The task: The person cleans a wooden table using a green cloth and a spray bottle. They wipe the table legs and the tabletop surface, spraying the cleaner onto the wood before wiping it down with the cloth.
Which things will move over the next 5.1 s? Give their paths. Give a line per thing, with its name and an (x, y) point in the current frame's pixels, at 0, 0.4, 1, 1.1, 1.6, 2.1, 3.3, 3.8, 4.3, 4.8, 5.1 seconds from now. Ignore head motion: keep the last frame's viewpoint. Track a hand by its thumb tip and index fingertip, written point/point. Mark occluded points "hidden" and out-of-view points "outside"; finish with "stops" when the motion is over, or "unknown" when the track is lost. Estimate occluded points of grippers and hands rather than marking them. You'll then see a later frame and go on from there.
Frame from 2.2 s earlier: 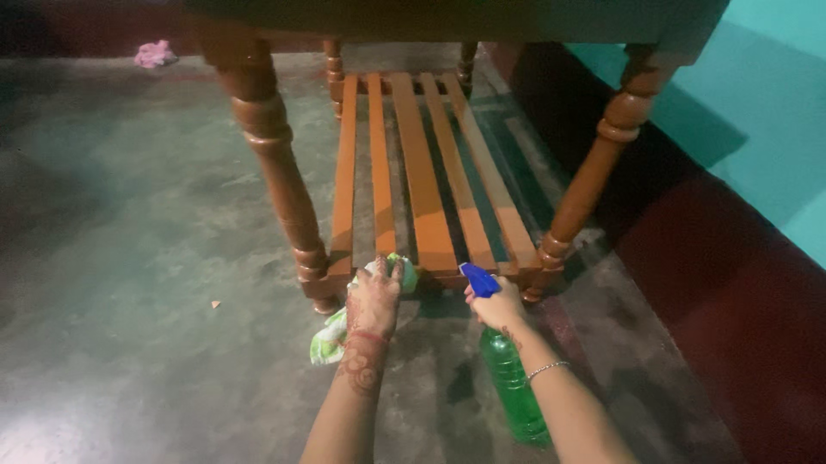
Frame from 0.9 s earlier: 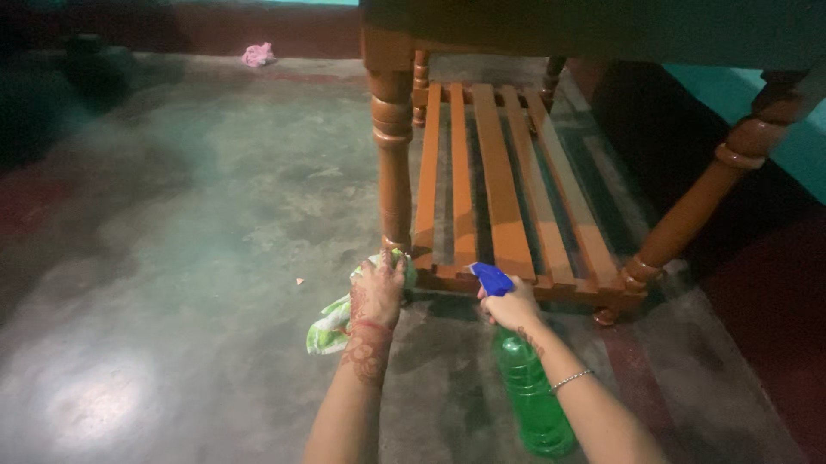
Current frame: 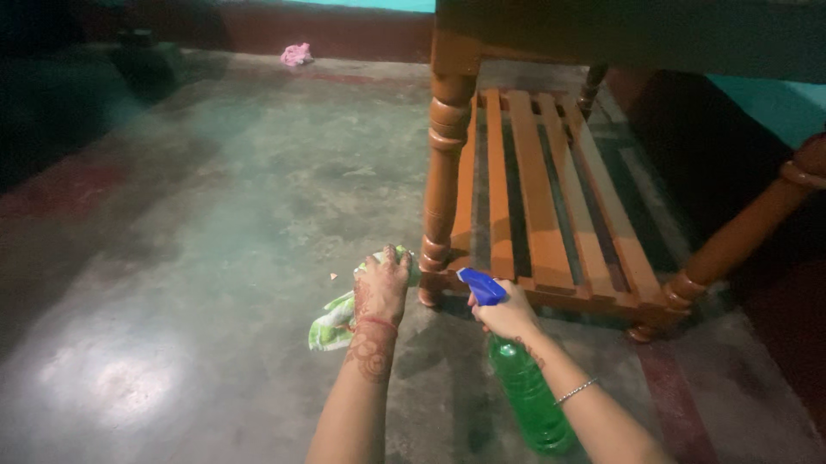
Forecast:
green and white cloth: (363, 291) (367, 286) (403, 253) (405, 245) (388, 198) (378, 122) outside outside outside outside outside
green spray bottle with blue nozzle: (521, 369) (511, 348) (515, 312) (516, 306) (517, 266) (525, 219) (642, 37) (825, 4) outside outside outside
left hand: (396, 276)/(404, 254) (397, 269)/(402, 249) (410, 255)/(413, 224) (408, 249)/(411, 215) (392, 194)/(398, 157) (391, 120)/(396, 70) outside outside outside outside outside
right hand: (475, 309)/(473, 304) (471, 288)/(467, 280) (480, 247)/(475, 239) (480, 240)/(478, 234) (480, 193)/(476, 186) (487, 138)/(481, 125) outside outside outside outside outside

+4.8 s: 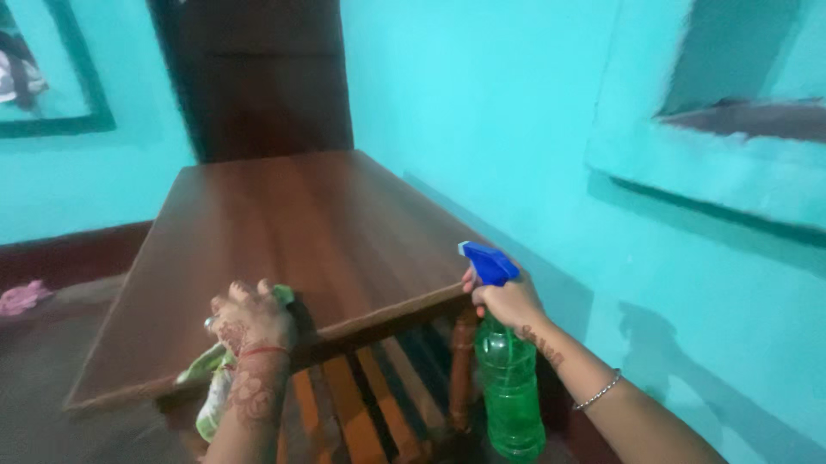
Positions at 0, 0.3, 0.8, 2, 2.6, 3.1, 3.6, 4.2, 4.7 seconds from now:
green and white cloth: (235, 348) (322, 307) (457, 211) (592, 153) (590, 158) (555, 180) (445, 238) (426, 288) (397, 301)
green spray bottle with blue nozzle: (506, 361) (556, 308) (718, 141) outside outside outside outside hidden hidden
left hand: (272, 295)/(265, 290) (352, 276)/(340, 262) (479, 180)/(464, 171) (631, 133)/(621, 118) (632, 136)/(618, 128) (586, 163)/(579, 146) (475, 223)/(460, 203) (471, 279)/(468, 258) (433, 295)/(428, 268)
right hand: (473, 296)/(467, 281) (513, 253)/(504, 240) (671, 94)/(660, 71) outside outside outside (528, 206)/(541, 163) (475, 267)/(476, 251) (472, 271)/(480, 257)

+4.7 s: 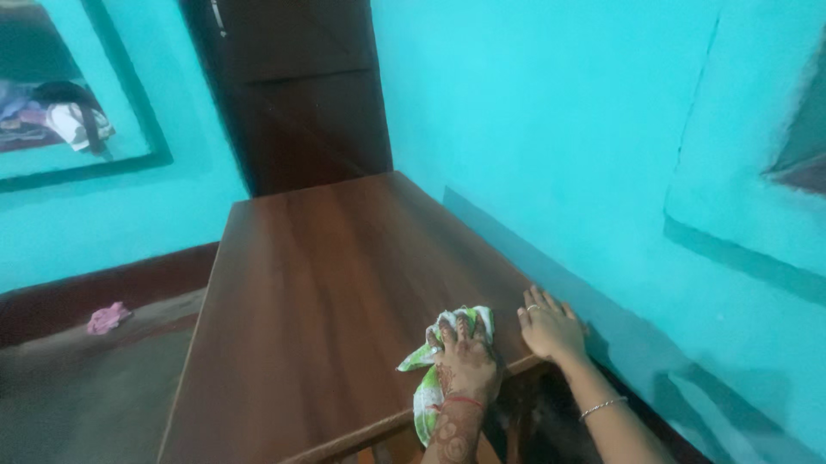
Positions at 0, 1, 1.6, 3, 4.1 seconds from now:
green and white cloth: (445, 353) (376, 419) (345, 444) outside outside
left hand: (484, 348)/(477, 315) (426, 400)/(409, 374) (395, 426)/(387, 403) outside/(279, 459) outside/(328, 452)
right hand: (522, 310)/(530, 292) (422, 364)/(425, 333) (429, 374)/(429, 346) (414, 380)/(421, 373) (361, 426)/(363, 399)

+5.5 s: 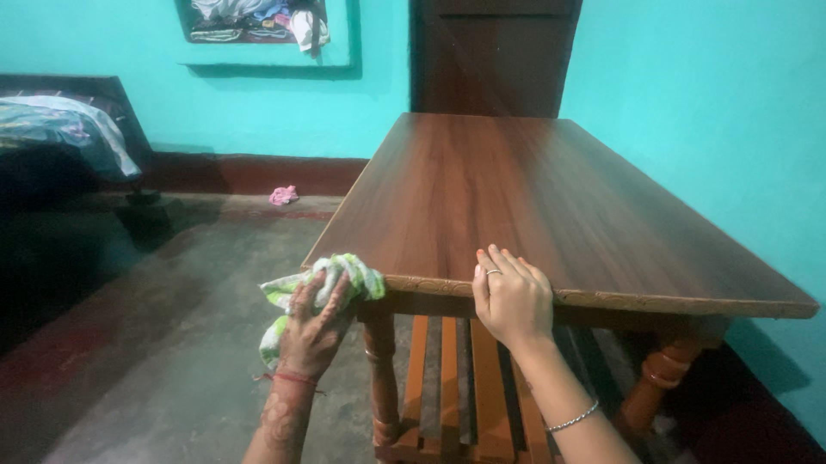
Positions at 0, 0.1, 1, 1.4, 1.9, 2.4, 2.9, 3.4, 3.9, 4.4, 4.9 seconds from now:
green and white cloth: (320, 291) (309, 295) (322, 286) (375, 304) (428, 321) (470, 358) (496, 293) (496, 280) (498, 284) (528, 289) (563, 291)
left hand: (344, 314)/(353, 286) (335, 315)/(344, 289) (339, 302)/(314, 262) (387, 312)/(365, 276) (436, 340)/(424, 299) (463, 318)/(442, 303) (437, 262)/(443, 253) (449, 273)/(452, 258) (454, 282)/(449, 259) stops
right hand: (482, 264)/(481, 253) (482, 264)/(482, 253) (483, 265)/(481, 256) (480, 266)/(481, 255) (476, 271)/(480, 254) (497, 365)/(498, 309) (495, 333)/(490, 301) (468, 295)/(467, 288) (483, 304)/(474, 296) (509, 309)/(501, 298) (544, 314)/(533, 302)

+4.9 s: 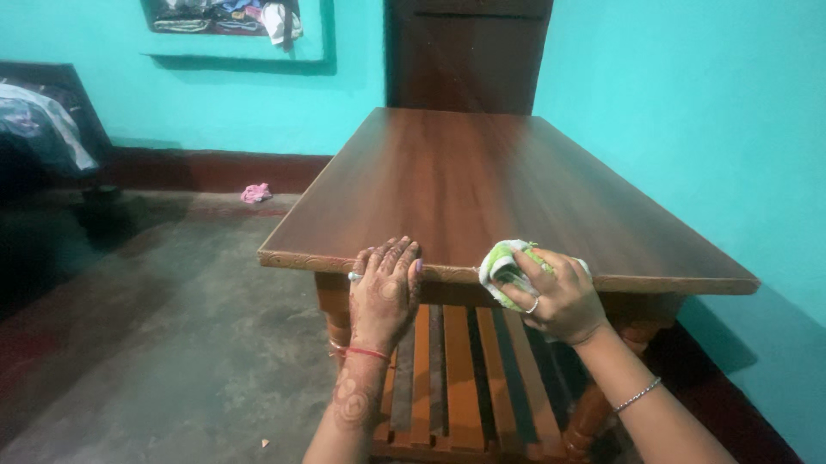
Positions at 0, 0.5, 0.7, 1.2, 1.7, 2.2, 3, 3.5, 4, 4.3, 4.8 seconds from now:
green and white cloth: (523, 271) (538, 271) (544, 274) (582, 274) (614, 277) (643, 278) (682, 284) (699, 281) (715, 283) (728, 284) (738, 291)
left hand: (417, 262)/(415, 243) (452, 253)/(436, 227) (499, 253)/(478, 228) (500, 254)/(480, 231) (504, 250)/(482, 229) (572, 255)/(548, 234) stops
right hand: (505, 294)/(493, 281) (513, 296)/(510, 279) (521, 295)/(517, 282) (561, 298)/(554, 281) (597, 299)/(589, 285) (613, 299)/(613, 282) (656, 301)/(657, 289) (686, 298)/(682, 291) (712, 297)/(699, 292) (726, 301)/(715, 293) (739, 308)/(725, 294)

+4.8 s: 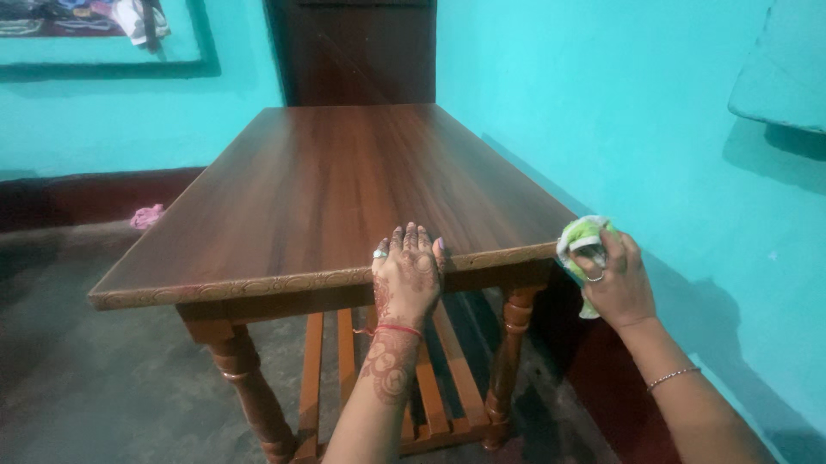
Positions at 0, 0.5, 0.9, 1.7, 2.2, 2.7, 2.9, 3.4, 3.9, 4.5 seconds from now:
green and white cloth: (586, 251) (588, 277) (481, 290) (518, 288) (515, 291) (524, 307) (535, 304) (512, 289) (489, 280) (456, 292)
right hand: (590, 266)/(575, 256) (565, 283)/(593, 255) (471, 309)/(469, 304) (503, 304)/(519, 272) (498, 309)/(518, 281) (510, 328)/(521, 299) (523, 325)/(536, 291) (497, 285)/(534, 264) (487, 278)/(503, 271) (411, 324)/(449, 294)

